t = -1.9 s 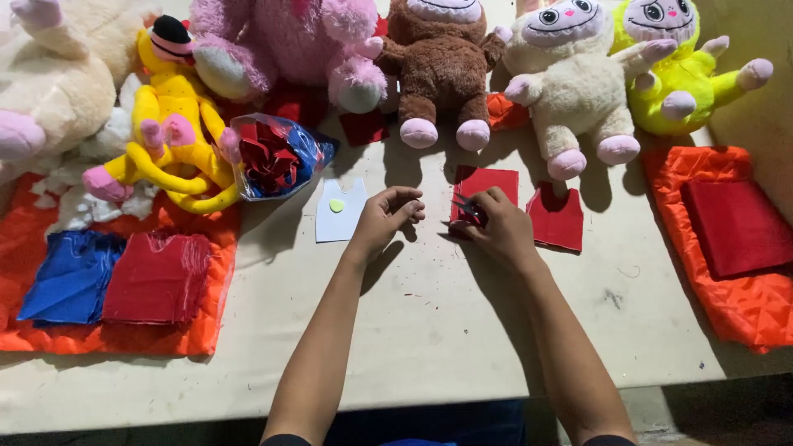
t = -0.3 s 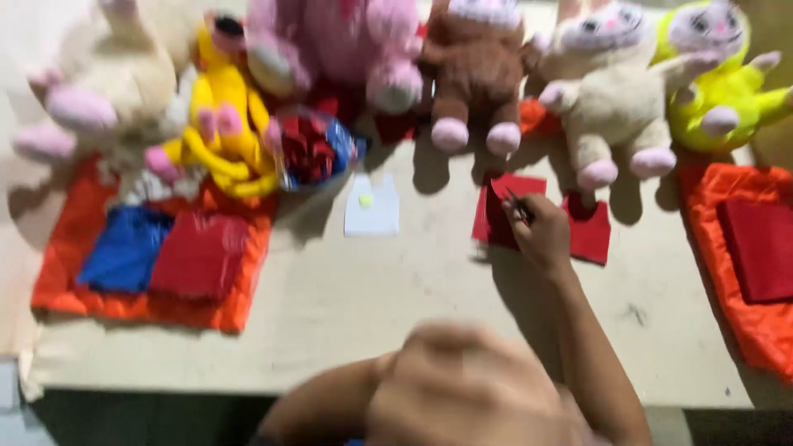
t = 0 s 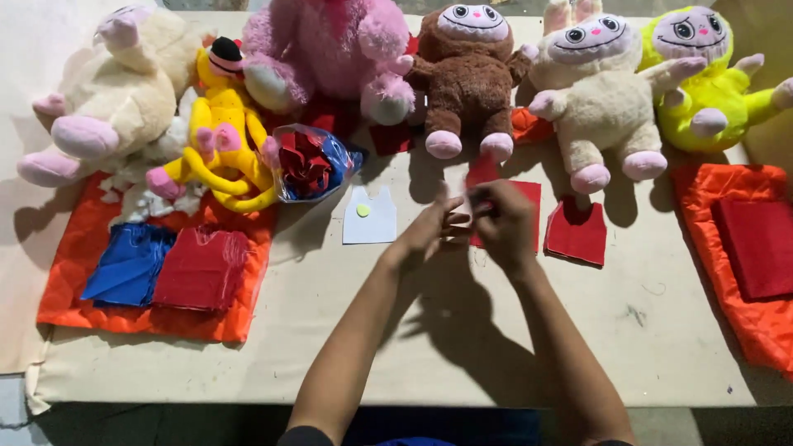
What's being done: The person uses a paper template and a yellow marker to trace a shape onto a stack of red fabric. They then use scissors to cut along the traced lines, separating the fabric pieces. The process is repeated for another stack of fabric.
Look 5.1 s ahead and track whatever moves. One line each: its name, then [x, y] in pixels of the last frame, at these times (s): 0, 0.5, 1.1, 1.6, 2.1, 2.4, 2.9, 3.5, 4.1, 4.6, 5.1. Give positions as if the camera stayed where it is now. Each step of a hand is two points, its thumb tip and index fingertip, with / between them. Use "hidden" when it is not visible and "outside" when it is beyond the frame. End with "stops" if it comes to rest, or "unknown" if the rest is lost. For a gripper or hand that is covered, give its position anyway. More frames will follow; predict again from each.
white paper vest template: [369, 218] [369, 218] [369, 218] [369, 218] [369, 218] [370, 207] [387, 160] [433, 195] [434, 200] [435, 202] [430, 197]
yellow marking chalk: [363, 211] [363, 211] [362, 206] [409, 199] [462, 192] [466, 191] [480, 176] [478, 180] [476, 184] [475, 188] [483, 182]
red fabric square: [483, 186] [427, 192] [427, 208] stops
small thread scissors: [481, 207] [456, 202] [451, 203] [495, 192] hidden hidden hidden hidden [515, 205] stops
left hand: [441, 183]/[471, 197] [433, 190]/[433, 193] [369, 208]/[362, 194] [419, 198]/[413, 191] [380, 198]/[361, 188] [378, 221]/[339, 195] [388, 180]/[367, 164] [448, 225]/[438, 199] [450, 230]/[434, 208] [450, 230]/[434, 207] [453, 227]/[449, 207]
right hand: [476, 208]/[469, 201] [442, 201]/[449, 190] [445, 205]/[451, 191] [473, 192]/[483, 178] [469, 196]/[470, 189] [473, 194]/[473, 188] [483, 188]/[483, 178] [485, 183]/[482, 184] [463, 192]/[464, 192] [483, 187]/[478, 188] [494, 181]/[487, 182]

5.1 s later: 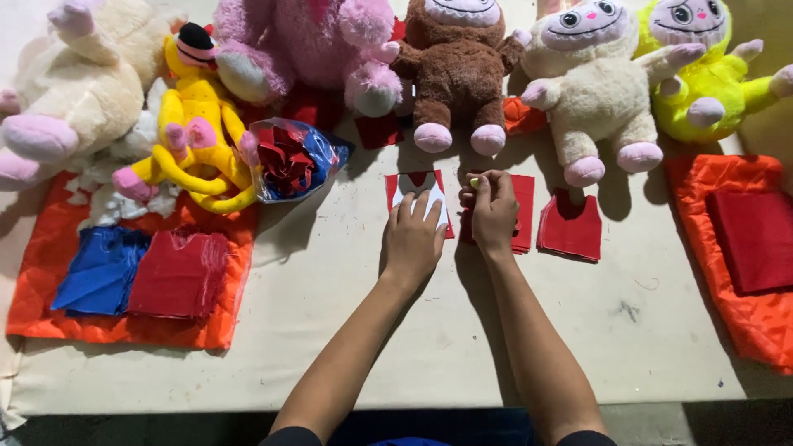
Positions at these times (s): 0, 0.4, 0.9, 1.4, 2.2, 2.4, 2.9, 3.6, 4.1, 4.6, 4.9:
yellow marking chalk: [475, 182] [472, 184] [470, 185] [471, 184] [470, 185] [470, 186] [468, 186] [446, 188] [440, 182] [436, 166] [463, 185]
left hand: [445, 225]/[440, 204] [445, 222]/[439, 200] [443, 221]/[438, 200] [443, 221]/[438, 198] [443, 221]/[439, 198] [444, 217]/[435, 195] [445, 214]/[435, 192] [439, 210]/[434, 194] [432, 215]/[434, 195] [433, 217]/[433, 196] [435, 207]/[434, 192]
right hand: [486, 176]/[479, 178] [482, 178]/[476, 180] [480, 179]/[474, 181] [480, 180]/[475, 181] [480, 180]/[475, 181] [481, 180]/[477, 182] [471, 187]/[472, 180] [450, 184]/[448, 177] [445, 179]/[441, 174] [444, 160]/[442, 156] [465, 183]/[463, 171]

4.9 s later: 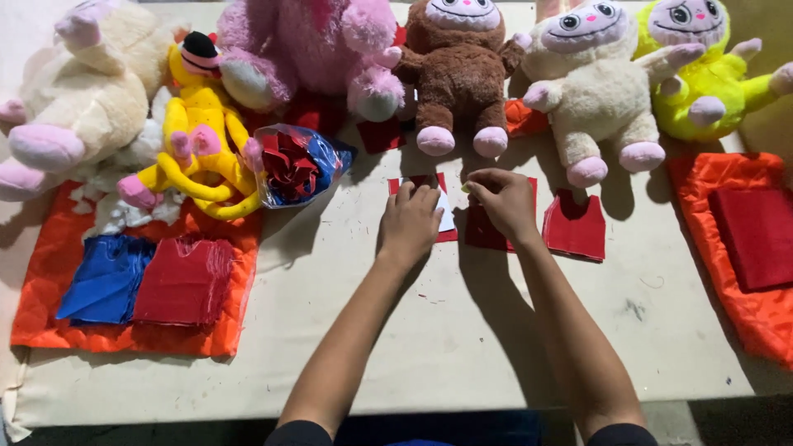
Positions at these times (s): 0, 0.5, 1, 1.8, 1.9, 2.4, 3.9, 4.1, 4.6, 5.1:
yellow marking chalk: [467, 187] [459, 233] [455, 230] [456, 230] [454, 230] hidden [474, 198] [454, 223] [469, 215] [474, 185]
left hand: [439, 210]/[438, 194] [430, 222]/[436, 201] [430, 222]/[436, 201] [429, 222]/[436, 198] [429, 222]/[437, 198] [429, 222]/[436, 199] [429, 225]/[430, 206] [428, 225]/[430, 203] [426, 220]/[428, 205] [433, 228]/[433, 210]
right hand: [468, 185]/[466, 173] [462, 226]/[454, 221] [459, 226]/[453, 222] [461, 227]/[455, 223] [460, 229]/[455, 224] [447, 230]/[441, 228] [481, 195]/[478, 196] [459, 220]/[454, 218] [473, 214]/[465, 213] [476, 183]/[470, 177]

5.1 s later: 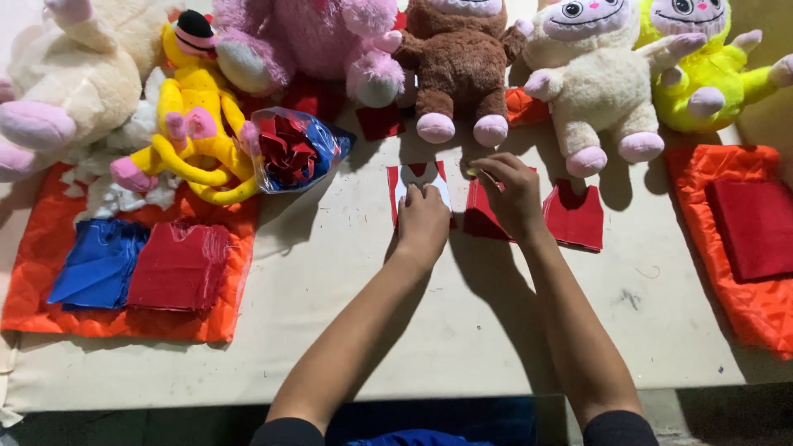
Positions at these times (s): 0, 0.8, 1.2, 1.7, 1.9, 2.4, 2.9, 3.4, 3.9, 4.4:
white paper vest template: [421, 193] [417, 193] [415, 192] [414, 192] [416, 191] [410, 193] [400, 192] [410, 187] [392, 192] [392, 195]
yellow marking chalk: [472, 172] hidden hidden hidden hidden hidden hidden [403, 128] hidden hidden
left hand: [430, 217]/[430, 199] [431, 223]/[427, 221] [430, 223]/[425, 222] [431, 224]/[423, 220] [431, 224]/[423, 221] [433, 222]/[422, 220] [436, 227]/[420, 201] [433, 216]/[437, 187] [429, 220]/[432, 207] [426, 219]/[429, 215]
right hand: [474, 171]/[469, 164] [436, 162]/[432, 165] [434, 167]/[431, 169] [426, 169]/[422, 166] [428, 162]/[423, 167] [420, 175]/[421, 176] [415, 166]/[414, 169] [408, 132]/[406, 130] [393, 160]/[398, 164] [388, 155]/[392, 166]

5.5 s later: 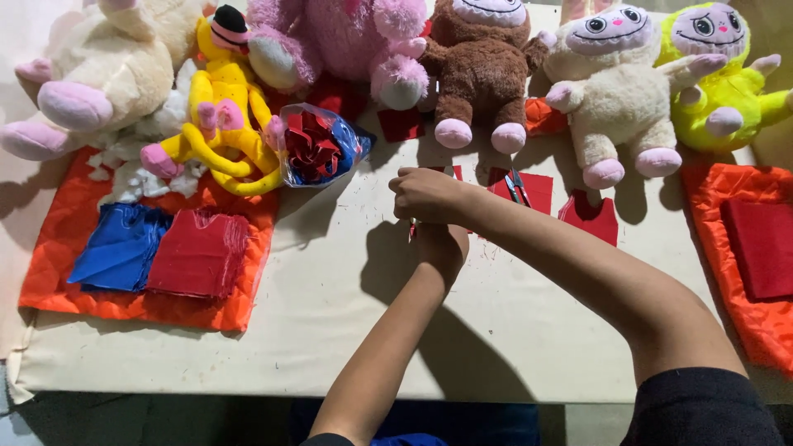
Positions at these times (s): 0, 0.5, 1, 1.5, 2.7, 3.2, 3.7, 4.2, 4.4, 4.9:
white paper vest template: hidden hidden [386, 197] [403, 201] stops
yellow marking chalk: hidden hidden [461, 175] [395, 201] hidden [379, 220] stops
small thread scissors: [517, 188] [517, 188] [517, 187] [518, 187] [478, 183] [482, 193] [470, 194] [465, 202] stops
left hand: [451, 220]/[445, 225] [454, 227]/[455, 216] [410, 199]/[400, 197] [386, 199]/[388, 200] [425, 189]/[412, 176] [454, 213]/[457, 191] [437, 193]/[442, 174] [448, 202]/[442, 169] stops
right hand: [412, 205]/[412, 214] [410, 193]/[408, 201] [461, 177]/[462, 167] [500, 175]/[502, 173] [484, 185]/[483, 181] [462, 200]/[468, 204] [479, 192]/[459, 204] [471, 199]/[459, 214] stops

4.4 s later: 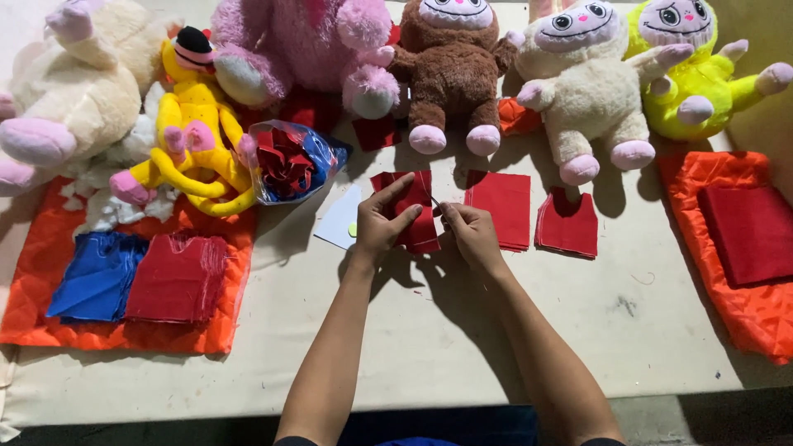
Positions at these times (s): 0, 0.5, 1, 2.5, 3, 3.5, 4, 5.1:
red fabric square: [405, 211] [406, 211] [405, 212] [418, 215] [421, 216] [426, 219] [429, 223] [401, 209]
left hand: [424, 210]/[414, 174] [424, 210]/[411, 171] [425, 212]/[410, 172] [436, 216]/[421, 174] [441, 218]/[426, 175] [445, 221]/[431, 177] [449, 225]/[437, 179] [410, 198]/[399, 167]
right hand: [444, 203]/[434, 218] [444, 204]/[436, 221] [444, 204]/[434, 222] [444, 199]/[432, 213] [449, 200]/[434, 213] [452, 199]/[438, 221] [451, 193]/[440, 221] [440, 197]/[434, 188]

